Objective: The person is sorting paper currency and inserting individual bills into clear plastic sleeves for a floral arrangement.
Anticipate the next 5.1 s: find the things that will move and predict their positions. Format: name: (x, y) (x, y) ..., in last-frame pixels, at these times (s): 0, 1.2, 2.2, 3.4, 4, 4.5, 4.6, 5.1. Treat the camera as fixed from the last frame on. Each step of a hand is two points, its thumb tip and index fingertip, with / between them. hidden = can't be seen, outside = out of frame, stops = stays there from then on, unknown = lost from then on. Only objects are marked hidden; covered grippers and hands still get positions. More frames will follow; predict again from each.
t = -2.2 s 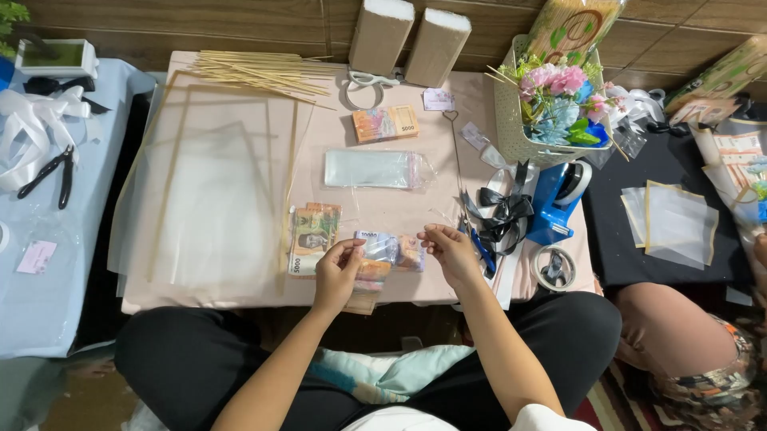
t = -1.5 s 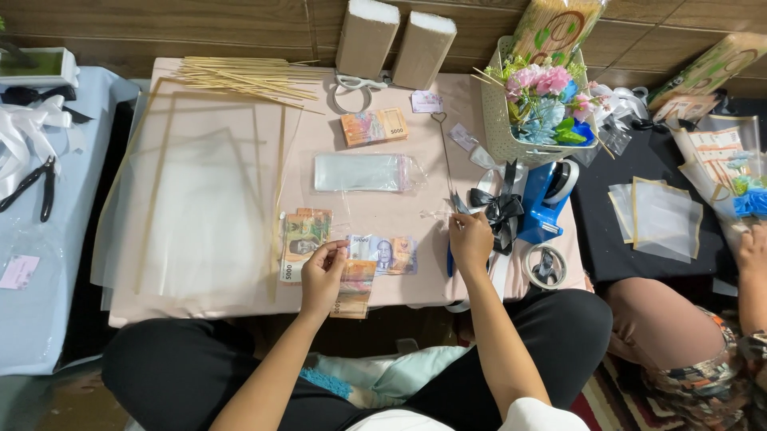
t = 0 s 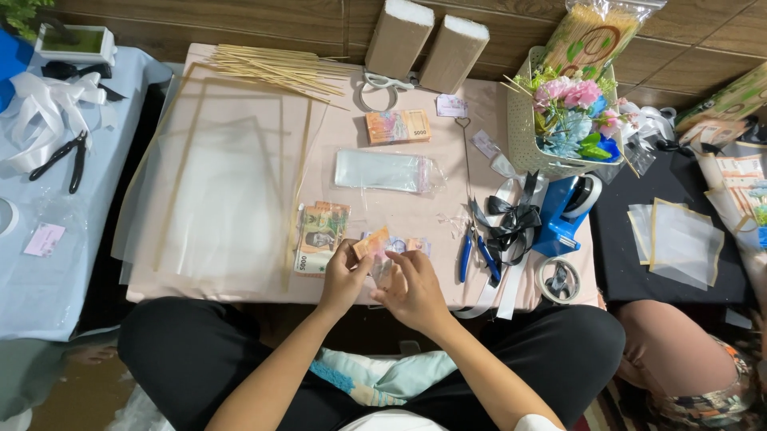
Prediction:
orange 5000 banknote in clear sleeve: (375, 251) (386, 276) (387, 270) (391, 269) (392, 270) (390, 280) (390, 285) (383, 282)
left hand: (371, 255)/(366, 253) (382, 265)/(364, 250) (378, 259)/(378, 254) (379, 264)/(376, 263) (379, 264)/(375, 265) (380, 264)/(377, 266) (379, 261)/(378, 258) (375, 257)/(374, 260)
right hand: (368, 294)/(389, 253) (399, 257)/(401, 249) (401, 262)/(400, 254) (403, 265)/(404, 261) (408, 264)/(408, 265) (406, 267)/(409, 270) (406, 268)/(406, 265) (395, 268)/(402, 255)

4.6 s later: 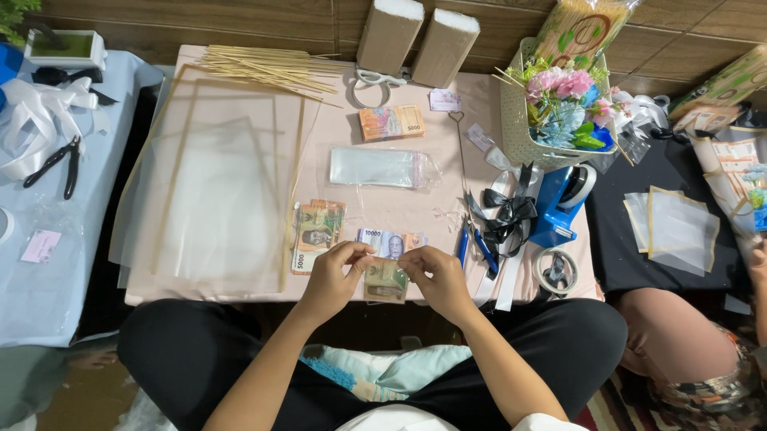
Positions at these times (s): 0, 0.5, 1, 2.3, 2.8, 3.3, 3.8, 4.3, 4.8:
orange 5000 banknote in clear sleeve: (386, 280) (380, 278) (318, 234) hidden hidden hidden hidden hidden hidden
stack of sleeved orange 5000 banknotes: (318, 235) (318, 235) (318, 235) (318, 235) (331, 234) (326, 235) (329, 238) (341, 233) (347, 225)
left hand: (374, 257)/(373, 253) (371, 253)/(371, 256) (308, 214)/(301, 215) (343, 228)/(333, 203) (343, 239)/(333, 207) (347, 255)/(309, 220) (345, 252)/(309, 231) (341, 244)/(342, 237) (327, 236)/(323, 225)
right hand: (402, 263)/(401, 260) (392, 264)/(398, 251) (415, 252)/(415, 243) (404, 256)/(412, 234) (406, 254)/(413, 232) (371, 243)/(362, 226) (384, 235)/(382, 216) (385, 256)/(398, 215) (378, 231)/(371, 213)

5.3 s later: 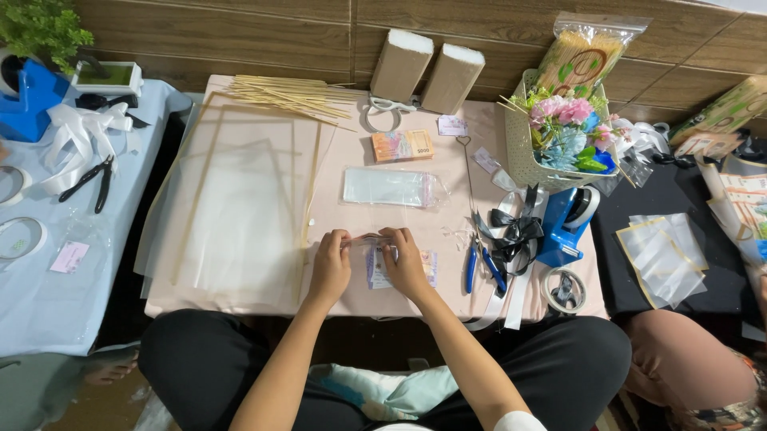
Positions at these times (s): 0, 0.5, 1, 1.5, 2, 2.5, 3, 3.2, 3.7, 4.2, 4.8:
left hand: (345, 250)/(349, 240) (338, 246)/(345, 238) (350, 251)/(346, 234) (343, 247)/(339, 231) (349, 250)/(344, 232) (366, 248)/(374, 253) (376, 261)/(370, 245) stops
right hand: (386, 246)/(381, 232) (389, 243)/(390, 234) (388, 258)/(393, 246) (388, 252)/(391, 244) (395, 255)/(398, 246) (397, 261)/(388, 262) (386, 263)/(391, 250) (389, 260)/(392, 256) (392, 257)/(400, 255) (391, 259)/(402, 249) (388, 258)/(393, 253)

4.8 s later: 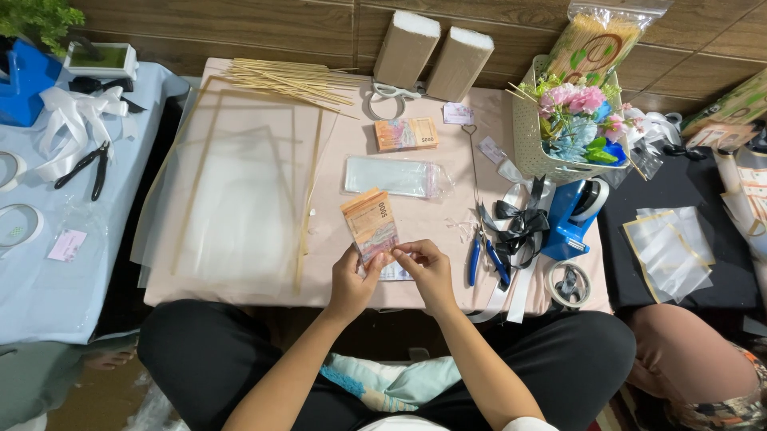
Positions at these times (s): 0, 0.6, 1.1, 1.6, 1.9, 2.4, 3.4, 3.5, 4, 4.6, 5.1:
stack of sleeved orange 5000 banknotes: (372, 227) (372, 228) (368, 228) (369, 228) (367, 228) (370, 229) (367, 227) (366, 229) (383, 240) (349, 255) (329, 246)
left hand: (383, 256)/(376, 239) (383, 261)/(337, 229) (381, 260)/(381, 233) (383, 261)/(383, 234) (383, 261)/(381, 233) (384, 259)/(382, 232) (380, 255)/(376, 225) (374, 251)/(368, 222) (389, 275)/(388, 235) (359, 247)/(358, 235) (332, 239)/(333, 228)
right hand: (391, 253)/(396, 247) (395, 251)/(401, 251) (395, 252)/(399, 249) (394, 252)/(396, 252) (393, 254)/(396, 256) (398, 248)/(399, 249) (422, 231)/(413, 219) (415, 238)/(407, 221) (393, 265)/(399, 247) (370, 307)/(378, 268) (402, 279)/(405, 244)

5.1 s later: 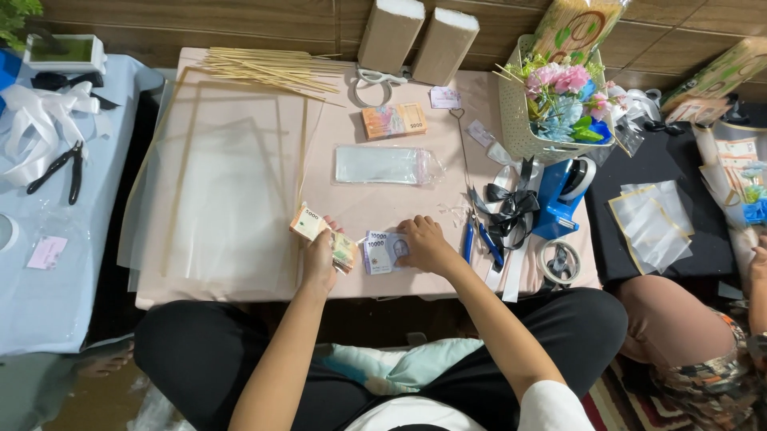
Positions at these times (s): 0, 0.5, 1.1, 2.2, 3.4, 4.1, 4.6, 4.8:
stack of sleeved orange 5000 banknotes: (324, 236) (328, 237) (382, 252) (408, 252) (407, 267) (404, 264) (438, 215) (482, 166)
stack of purple 10000 banknotes: (391, 250) (429, 243) (401, 236) hidden hidden hidden hidden hidden
left hand: (327, 229)/(327, 218) (336, 228)/(339, 217) (395, 251)/(377, 235) (393, 265)/(399, 246) (379, 261)/(390, 258) (379, 261)/(385, 241) (353, 229)/(343, 211) (352, 229)/(341, 209)
right hand: (399, 265)/(400, 230) (439, 249)/(441, 239) (408, 246)/(392, 240) (413, 265)/(432, 240) (416, 270)/(410, 261) (426, 268)/(423, 259) (457, 232)/(459, 226) (490, 188)/(494, 187)

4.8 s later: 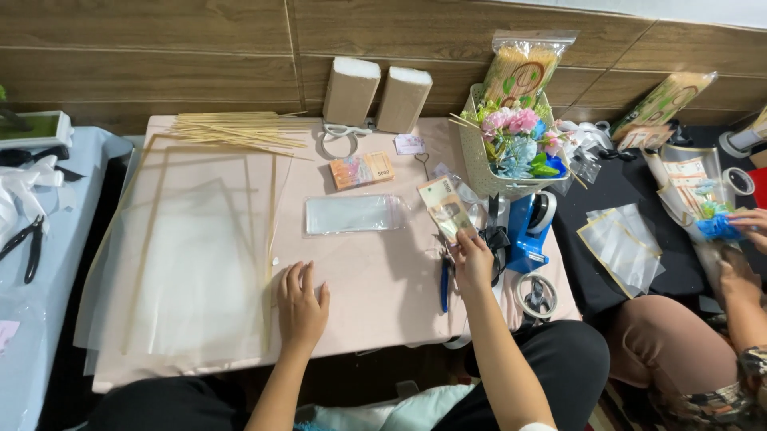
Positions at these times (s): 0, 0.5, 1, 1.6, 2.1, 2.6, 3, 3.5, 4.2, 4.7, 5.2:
stack of sleeved orange 5000 banknotes: (447, 211) (453, 150) stops
pack of clear plastic sleeves: (354, 213) (354, 213) (354, 213) (354, 213) (354, 213) (351, 215) (346, 223) (346, 238) (348, 240) (348, 241) (355, 251)
single clear plastic sleeve: hidden hidden hidden (373, 320) (431, 284) (461, 283) (450, 293) (426, 322) (421, 320) (425, 321) (438, 300)
left hand: (324, 285)/(311, 265) (328, 282)/(311, 261) (324, 280)/(310, 262) (336, 293)/(333, 291) (389, 281)/(375, 263) (418, 221)/(392, 207) (387, 238)/(384, 239) (387, 272)/(386, 269) (392, 276)/(391, 273) (392, 279)/(392, 276) (393, 298)/(390, 298)
right hand: (458, 231)/(462, 229) (455, 164)/(463, 166) (438, 188)/(438, 187) (392, 310)/(387, 299) (437, 282)/(432, 268) (469, 259)/(467, 249) (455, 272)/(453, 258) (426, 305)/(420, 285) (424, 304)/(418, 280) (431, 306)/(424, 281) (456, 277)/(451, 258)

